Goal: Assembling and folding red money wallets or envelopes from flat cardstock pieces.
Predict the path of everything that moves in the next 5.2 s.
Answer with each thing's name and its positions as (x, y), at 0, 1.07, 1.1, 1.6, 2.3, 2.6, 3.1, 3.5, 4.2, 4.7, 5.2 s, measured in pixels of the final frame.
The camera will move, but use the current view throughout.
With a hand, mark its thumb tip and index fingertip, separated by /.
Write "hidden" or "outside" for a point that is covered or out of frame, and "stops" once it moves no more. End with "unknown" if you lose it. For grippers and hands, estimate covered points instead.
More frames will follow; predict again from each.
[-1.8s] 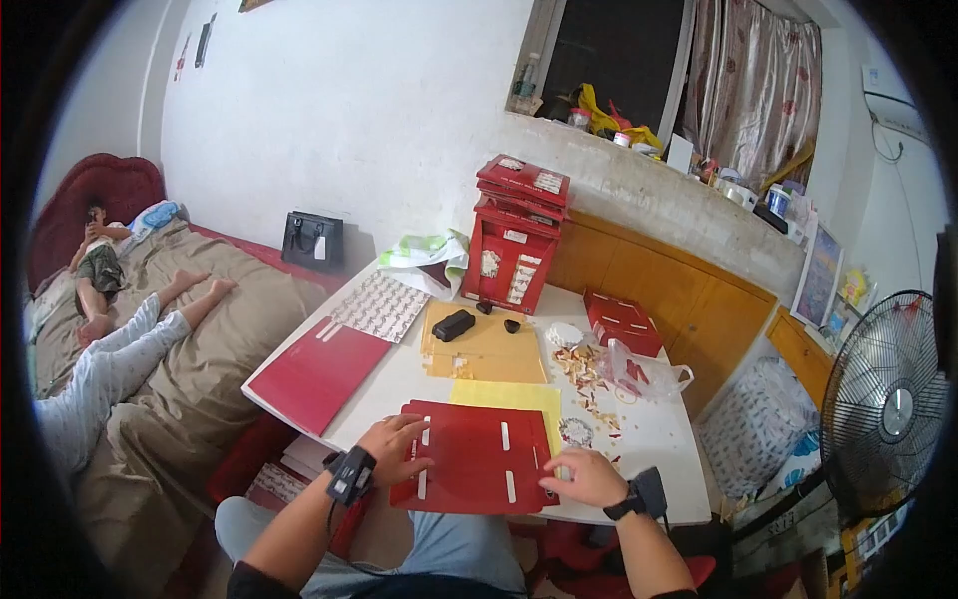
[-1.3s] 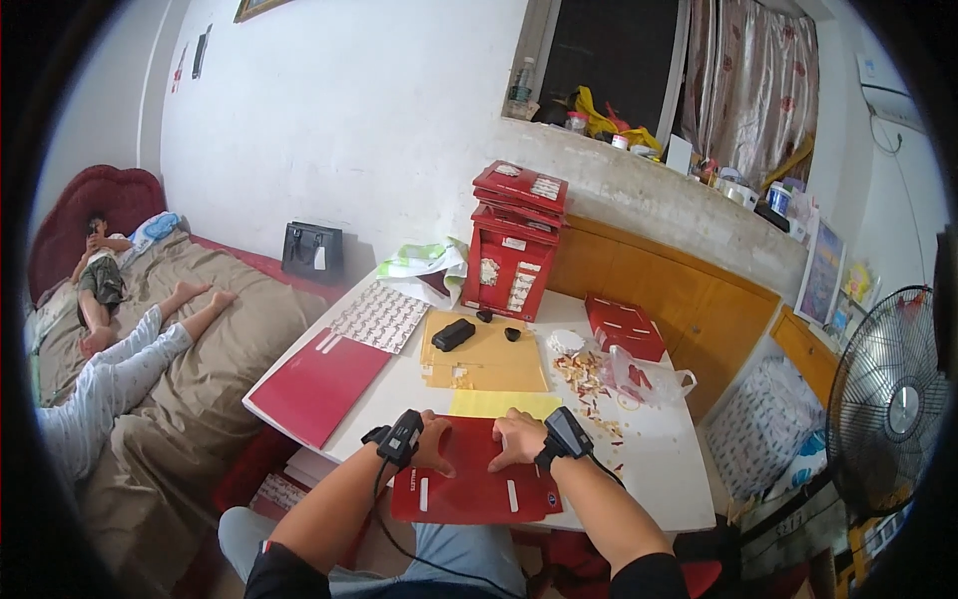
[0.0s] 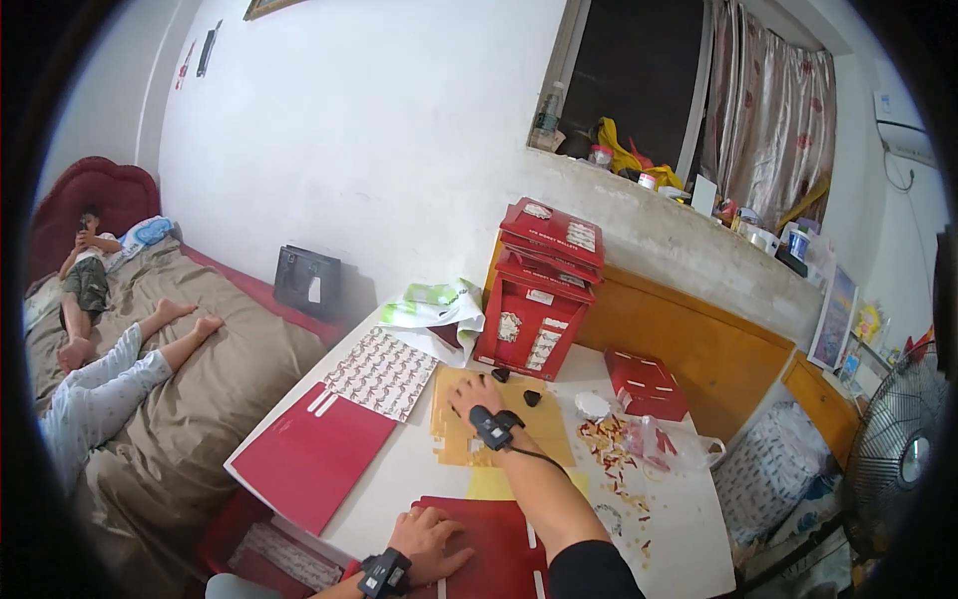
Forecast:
black rectangular case: hidden (498, 415) (499, 415) (497, 423) (497, 423) (497, 423) (495, 432) (545, 390) (581, 364) (648, 440) (679, 487)
right hand: (458, 406)/(450, 397) (511, 410)/(513, 389) (508, 416)/(507, 395) (495, 379)/(501, 372) (503, 375)/(501, 373) (494, 399)/(494, 396) (512, 456)/(510, 411) (549, 412)/(561, 405) (572, 378)/(589, 384) (661, 462)/(665, 450) (679, 502)/(684, 481)

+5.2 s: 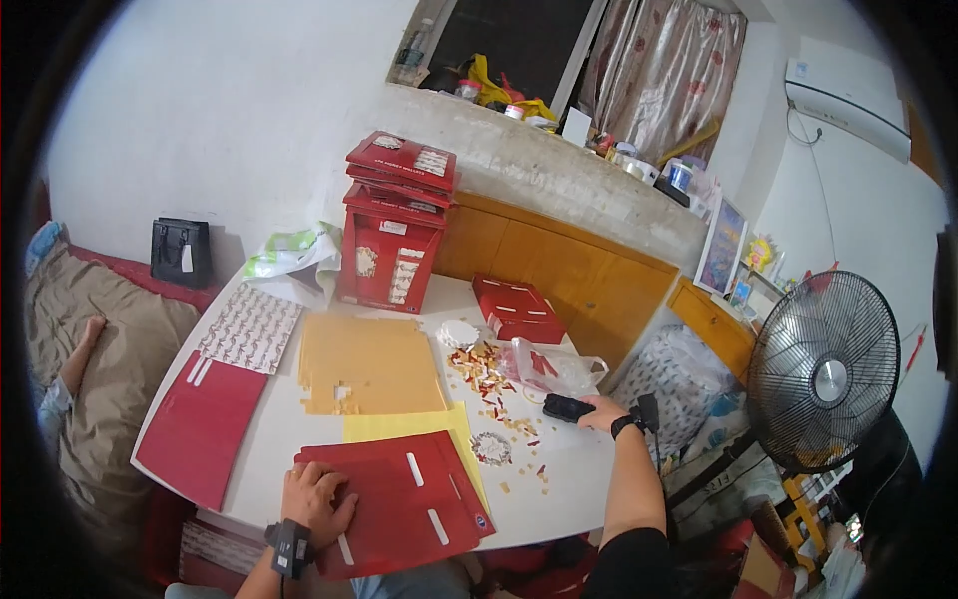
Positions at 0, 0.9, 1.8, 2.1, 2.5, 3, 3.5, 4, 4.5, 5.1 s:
pink-red card with white back: hidden (574, 431) (560, 422) (560, 418) (571, 413) (585, 394) (620, 369) (643, 331) (418, 468) (417, 503)
left hand: (351, 500)/(342, 482) (344, 498)/(337, 482) (342, 498)/(336, 483) (344, 497)/(337, 482) (343, 499)/(337, 482) (343, 499)/(335, 484) (345, 499)/(337, 484) (345, 492)/(338, 479) (333, 493)/(347, 491) (332, 530)/(342, 527)
right hand: (575, 425)/(577, 404) (518, 451)/(528, 445) (578, 433)/(594, 426) (593, 422)/(597, 424) (612, 405)/(610, 405) (628, 393)/(627, 392) (660, 385)/(658, 385) (663, 399)/(659, 392) (515, 520)/(509, 516) (540, 471)/(542, 421)

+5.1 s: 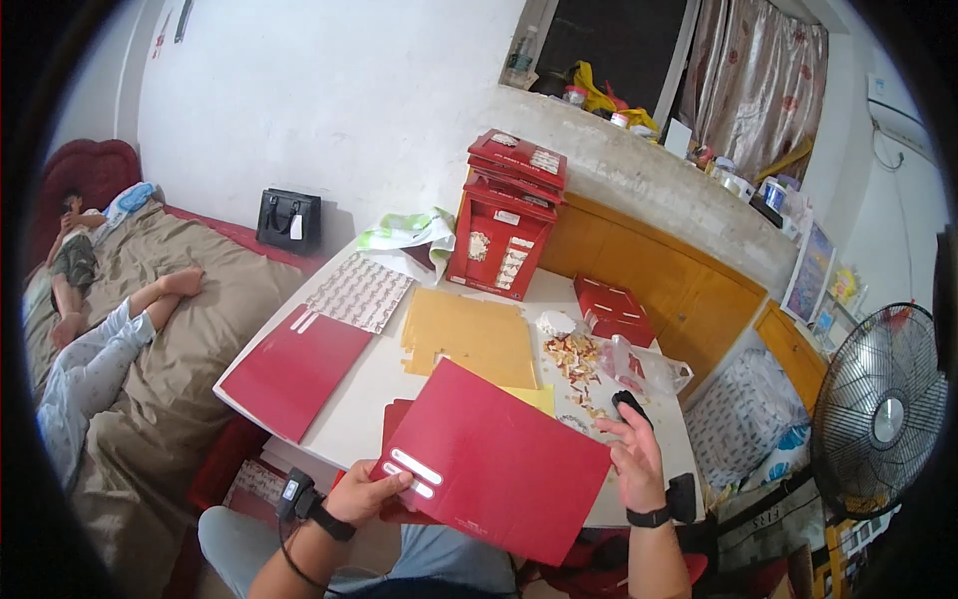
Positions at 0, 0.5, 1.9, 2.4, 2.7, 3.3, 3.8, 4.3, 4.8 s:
pink-red card with white back: (497, 458) (473, 517) (492, 580) (503, 578) (500, 561) (477, 582) (471, 562) (467, 550) (466, 547)
left hand: (407, 475)/(417, 476) (390, 472)/(359, 420) (468, 596)/(484, 539) (470, 588)/(465, 577) (439, 551)/(432, 548) (370, 500)/(410, 518) (422, 562)/(431, 528) (423, 576)/(433, 542) (425, 574)/(432, 542)
right hand: (613, 451)/(622, 407) (518, 514)/(507, 493) (518, 574)/(506, 558) (518, 578)/(512, 538) (538, 518)/(529, 525) outside/(541, 592) outside/(524, 587) (518, 545)/(518, 529) (512, 537)/(528, 507)

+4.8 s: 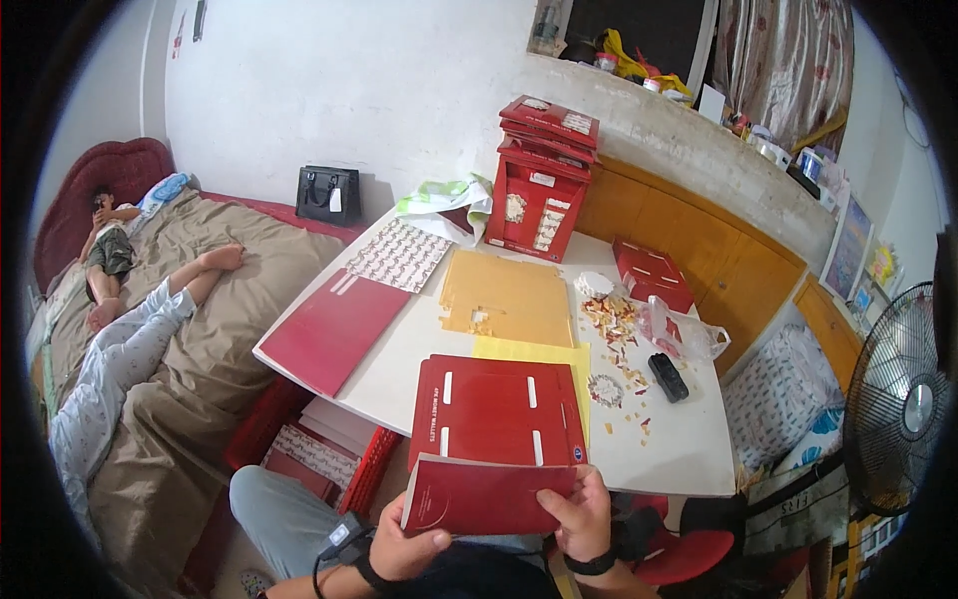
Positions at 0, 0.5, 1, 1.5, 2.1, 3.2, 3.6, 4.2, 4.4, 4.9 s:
pink-red card with white back: (488, 499) (476, 504) (493, 491) (484, 487) (477, 494) (363, 344) stops
left hand: (445, 525)/(455, 493) (431, 486)/(438, 466) (446, 478)/(467, 484) (449, 472)/(459, 480) (420, 457)/(431, 451) (349, 364)/(341, 349) (410, 458)/(402, 415) (446, 489)/(448, 429) (456, 482)/(460, 418) (460, 479)/(459, 414)
right hand: (537, 494)/(555, 463) (539, 527)/(528, 502) (500, 513)/(493, 497) (497, 507)/(495, 486) (494, 512)/(497, 494) (531, 456)/(543, 425) (544, 472)/(560, 436) (545, 477)/(563, 434) (556, 445)/(571, 422) (575, 408)/(583, 405)

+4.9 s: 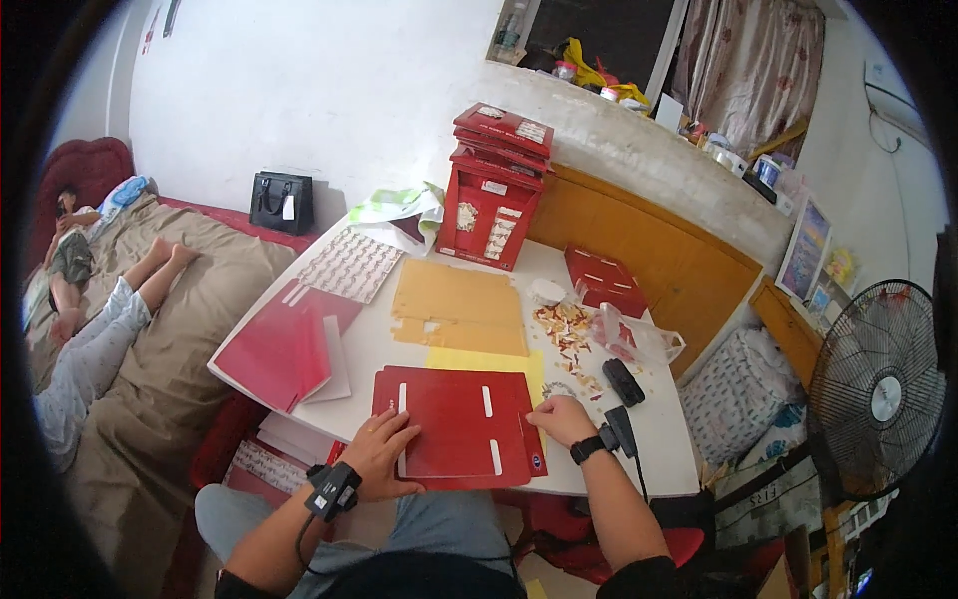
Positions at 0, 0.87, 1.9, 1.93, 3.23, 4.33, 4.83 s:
red die-cut cardstock sheets: (451, 427) (455, 424) (452, 431) (452, 431) (445, 426) (447, 448) (457, 433)
left hand: (420, 492)/(414, 426) (423, 493)/(415, 433) (420, 487)/(412, 426) (418, 484)/(412, 424) (428, 457)/(418, 379) (421, 423)/(438, 388) (434, 408)/(436, 403)
right hand: (531, 416)/(539, 413) (534, 408)/(533, 411) (555, 408)/(557, 401) (541, 409)/(542, 403) (476, 379)/(481, 385) (475, 425)/(475, 403) (479, 411)/(476, 406)

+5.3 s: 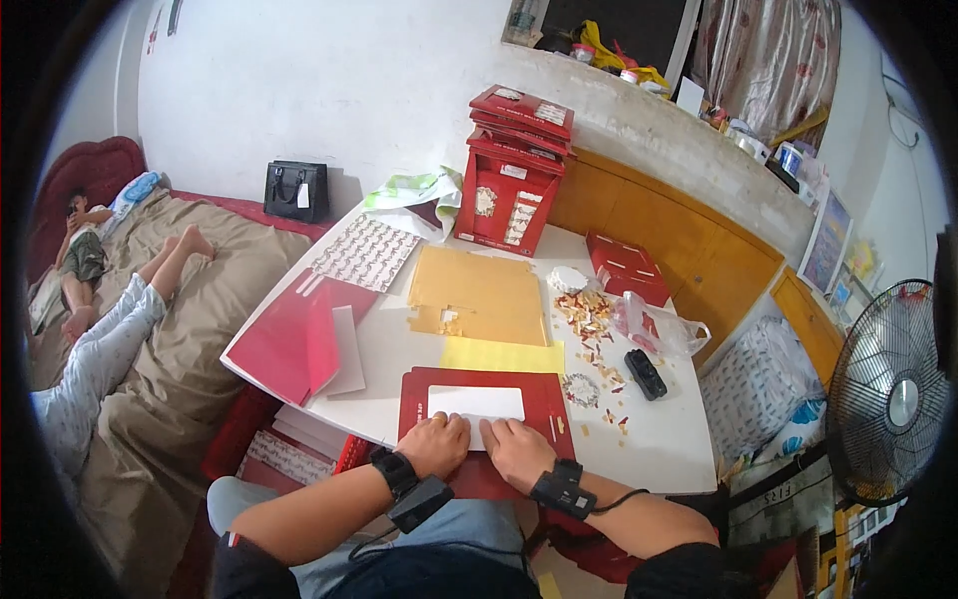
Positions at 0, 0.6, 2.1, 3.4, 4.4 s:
left hand: (456, 442)/(459, 425) (447, 452)/(451, 437) (447, 426)/(444, 406) (433, 445)/(441, 429) (450, 476)/(464, 431)
right hand: (495, 447)/(487, 421) (504, 449)/(491, 428) (507, 426)/(508, 412) (503, 444)/(491, 419) (504, 455)/(504, 417)

